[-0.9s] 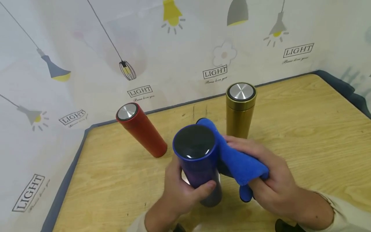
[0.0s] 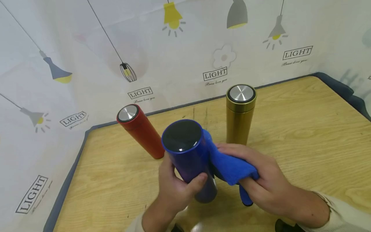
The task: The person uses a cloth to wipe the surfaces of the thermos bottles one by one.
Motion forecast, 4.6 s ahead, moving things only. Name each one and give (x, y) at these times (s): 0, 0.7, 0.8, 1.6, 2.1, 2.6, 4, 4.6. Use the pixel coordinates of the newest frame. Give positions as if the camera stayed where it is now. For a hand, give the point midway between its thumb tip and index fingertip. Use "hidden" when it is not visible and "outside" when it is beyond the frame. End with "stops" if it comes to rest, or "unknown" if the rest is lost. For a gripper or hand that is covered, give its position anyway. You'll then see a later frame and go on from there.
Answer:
blue thermos bottle: (190, 159) (185, 157) (186, 157) (183, 157) (194, 156) stops
blue cloth: (230, 166) (225, 167) (226, 167) (221, 172) (231, 166) (234, 162) (234, 164) (234, 166)
left hand: (197, 152) (191, 147) (192, 148) (189, 148) (200, 149) (202, 150) (193, 149) (192, 148)
right hand: (225, 156) (220, 158) (221, 158) (215, 162) (224, 153) (230, 149) (231, 152) (231, 153)

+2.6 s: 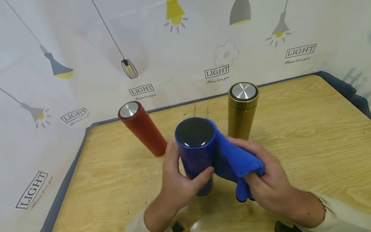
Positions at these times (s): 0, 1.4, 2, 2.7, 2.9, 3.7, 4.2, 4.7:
blue cloth: (236, 160) (236, 163) (235, 164) (231, 167) (233, 166) (226, 170) (226, 170) (233, 166)
left hand: (203, 148) (195, 147) (194, 146) (190, 150) (191, 149) (186, 148) (187, 149) (194, 147)
right hand: (232, 148) (232, 150) (232, 152) (227, 154) (230, 153) (220, 159) (220, 159) (227, 153)

